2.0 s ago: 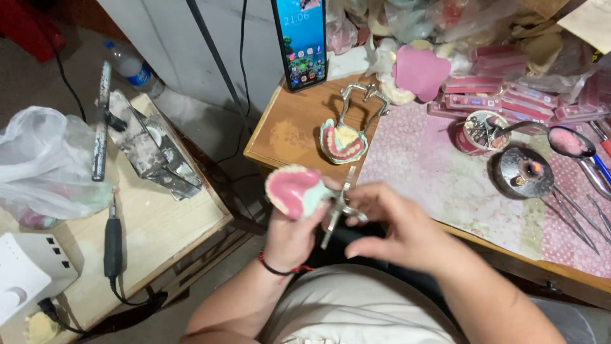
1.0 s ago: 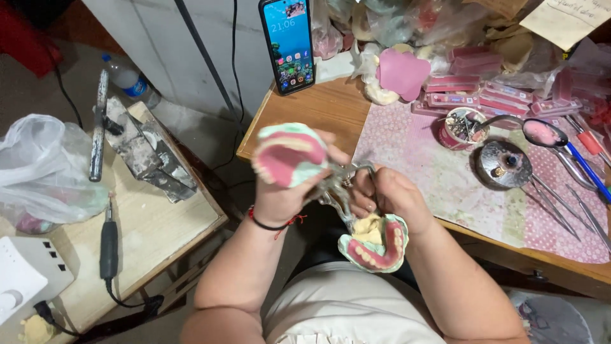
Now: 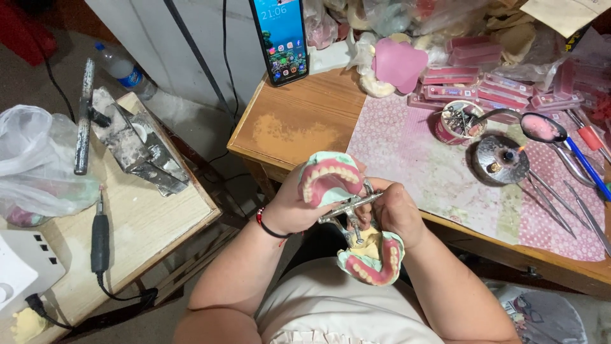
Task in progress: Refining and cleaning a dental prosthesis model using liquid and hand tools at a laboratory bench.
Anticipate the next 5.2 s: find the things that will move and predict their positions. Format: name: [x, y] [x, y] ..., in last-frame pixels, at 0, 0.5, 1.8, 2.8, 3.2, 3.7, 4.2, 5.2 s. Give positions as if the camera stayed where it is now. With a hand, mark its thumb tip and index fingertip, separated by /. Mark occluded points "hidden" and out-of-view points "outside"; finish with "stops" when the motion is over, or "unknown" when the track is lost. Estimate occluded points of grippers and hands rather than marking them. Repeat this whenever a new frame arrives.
upper denture cast with metal hinge: [331, 181] [346, 196] [378, 169] [453, 170] [457, 165] [441, 165] [439, 155] [445, 163]
lower denture cast with metal frame: [372, 259] [380, 260] [379, 199] [456, 194] [456, 191] [438, 187] [429, 173] [420, 167]
long metal wax carver: [584, 210] [584, 210] [584, 210] [570, 200] outside [604, 145] [562, 154] [552, 159]
left hand: [357, 198]/[361, 170] [354, 214]/[360, 169] [368, 142]/[400, 136] [435, 218]/[457, 146] [434, 212]/[459, 145] [409, 207]/[446, 143] [413, 173]/[440, 141] [403, 148]/[437, 146]
right hand: [397, 185]/[358, 204] [387, 177]/[361, 203] [380, 220]/[387, 177] [575, 216]/[575, 205] outside [513, 170]/[527, 162] [487, 170]/[501, 164] [493, 175]/[503, 167]

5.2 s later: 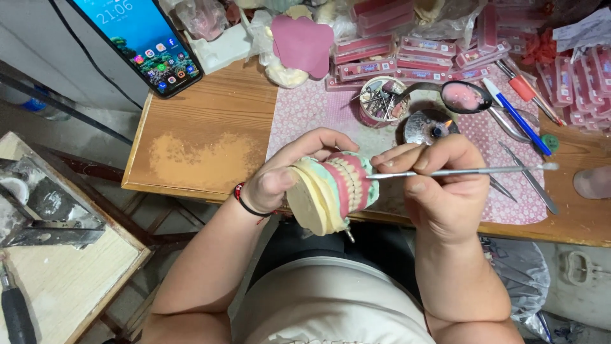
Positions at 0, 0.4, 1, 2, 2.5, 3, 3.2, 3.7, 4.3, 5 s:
upper denture cast with metal hinge: [356, 178] [345, 206] [340, 217] [340, 217] [341, 218] [341, 197] [342, 158] [361, 150] [356, 166] [376, 168]
lower denture cast with metal frame: [323, 194] [306, 213] [301, 220] [299, 221] [300, 220] [303, 207] [322, 187] [360, 184] [358, 199] [376, 202]
long metal wax carver: [461, 172] [429, 192] [426, 196] [416, 197] [415, 196] [517, 192] [599, 125] [592, 84] [500, 205] [512, 215]
left hand: [295, 179]/[351, 150] [282, 192]/[339, 171] [281, 200]/[335, 181] [285, 199]/[333, 181] [282, 204]/[341, 180] [279, 193]/[326, 160] [292, 192]/[315, 135] [344, 209]/[332, 138] [349, 228]/[355, 140] [373, 228]/[378, 147]
right hand: [410, 183]/[422, 169] [386, 205]/[404, 191] [386, 215]/[402, 199] [380, 211]/[397, 194] [379, 214]/[397, 198] [466, 169]/[489, 171] [540, 104]/[583, 114] [520, 80]/[544, 86] [430, 184]/[452, 186] [426, 196]/[452, 200]

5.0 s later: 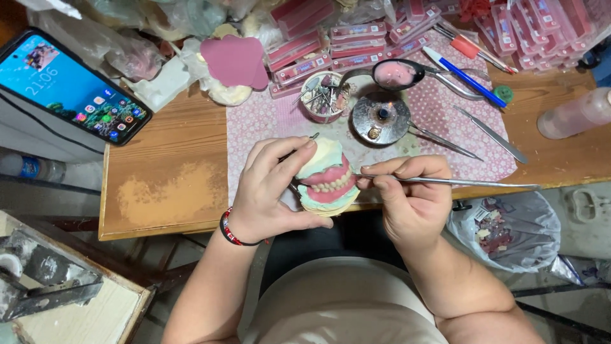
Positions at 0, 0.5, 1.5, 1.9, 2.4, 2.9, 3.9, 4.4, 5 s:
long metal wax carver: [444, 182] [442, 182] [442, 185] [450, 179] [447, 182] [447, 170] [448, 182] [446, 181] [443, 163]
right hand: [379, 178]/[405, 176] [376, 175]/[399, 176] [372, 179]/[394, 182] [376, 178]/[398, 179] [375, 177]/[395, 179] [374, 172]/[395, 172] [373, 177]/[394, 177] [372, 175]/[392, 178] [374, 168]/[393, 166]

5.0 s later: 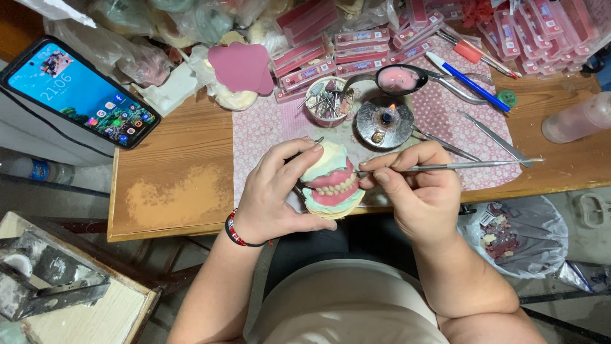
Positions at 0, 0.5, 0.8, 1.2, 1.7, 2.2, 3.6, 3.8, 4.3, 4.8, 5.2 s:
upper denture cast with metal hinge: [327, 167] [328, 168] [329, 167] [327, 162] [309, 148] [332, 160] [263, 134] [266, 135] [306, 148] [307, 146] [307, 151]
lower denture cast with metal frame: [334, 200] [335, 199] [336, 199] [337, 193] [324, 176] [340, 191] [291, 158] [292, 159] [321, 176] [320, 172] [322, 180]
long metal wax carver: [449, 166] [446, 157] [478, 157] [443, 176] [458, 168] [508, 52] [455, 120] stops
left hand: [338, 224]/[321, 149] [338, 226]/[321, 151] [340, 228]/[323, 149] [339, 221]/[314, 142] [330, 205]/[290, 129] [344, 222]/[316, 146] [295, 193]/[228, 133] [296, 196]/[235, 134] [316, 209]/[279, 135] [323, 201]/[281, 135] [319, 209]/[281, 136]
right hand: [379, 171]/[399, 169] [382, 170]/[401, 165] [410, 164]/[432, 159] [387, 181]/[401, 179] [402, 176]/[417, 172] [442, 76]/[453, 70] [299, 240]/[302, 189] [358, 218]/[378, 170] [577, 206]/[603, 216] [349, 238]/[354, 176] [421, 211]/[447, 171]

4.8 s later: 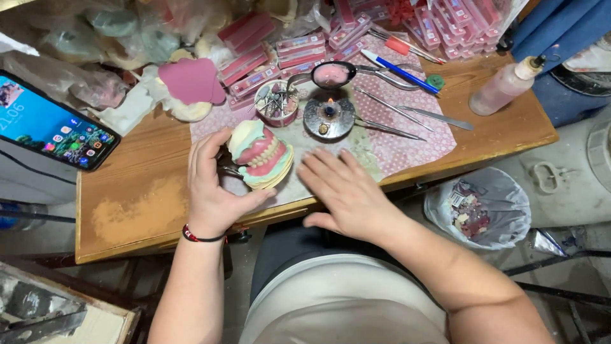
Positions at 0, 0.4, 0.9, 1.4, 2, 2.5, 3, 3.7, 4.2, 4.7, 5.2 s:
upper denture cast with metal hinge: [252, 143] [252, 148] [248, 166] [251, 167] [263, 166] [259, 163] [263, 161] [264, 159] [261, 161] stops
lower denture cast with metal frame: [267, 166] [269, 172] [261, 195] [263, 196] [277, 189] [282, 178] [284, 177] [283, 175] [280, 177] [276, 181] [274, 183]
long metal wax carver: [394, 110] [394, 110] [394, 110] [394, 110] [394, 110] [394, 110] [401, 107] [397, 107] [409, 106] [351, 143] [345, 150]
left hand: [275, 193]/[225, 136] [272, 200]/[225, 137] [255, 220]/[228, 150] [258, 219]/[230, 150] [273, 212]/[245, 142] [275, 205]/[253, 137] [275, 203]/[256, 137] [275, 202]/[257, 136] [272, 202]/[253, 137] stops
right hand: [305, 225]/[302, 167] [374, 194]/[388, 152] [507, 160]/[520, 173] [351, 164]/[366, 163] [296, 201]/[311, 169] [371, 128]/[379, 123] [425, 123]/[427, 104] [419, 122]/[417, 103] [392, 115]/[392, 112] [290, 160]/[304, 153] [283, 162]/[296, 156]

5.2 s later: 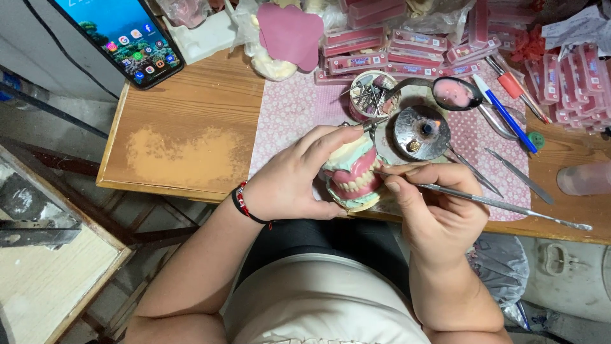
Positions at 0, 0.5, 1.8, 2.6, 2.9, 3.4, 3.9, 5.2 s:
upper denture cast with metal hinge: [349, 161] [348, 161] [350, 160] [351, 160] [352, 159] [352, 157] [351, 159] [355, 175]
lower denture cast with metal frame: [357, 190] [356, 190] [358, 190] [364, 187] [367, 186] [367, 185] [365, 186] [353, 212]
long metal wax carver: [485, 201] [482, 204] [493, 174] [541, 164] [582, 84] [592, 44] [547, 107] [489, 159]
left hand: [344, 211]/[357, 133] [344, 211]/[356, 133] [338, 211]/[357, 133] [336, 209]/[357, 132] [343, 211]/[360, 133] [340, 209]/[361, 132] [339, 210]/[354, 131] [334, 232]/[353, 156]
right hand: [393, 179]/[412, 180] [387, 182]/[408, 182] [401, 172]/[421, 171] [450, 151]/[479, 153] [506, 90]/[535, 84] [511, 73]/[527, 68] [546, 123]/[555, 121] [546, 168]/[549, 173]

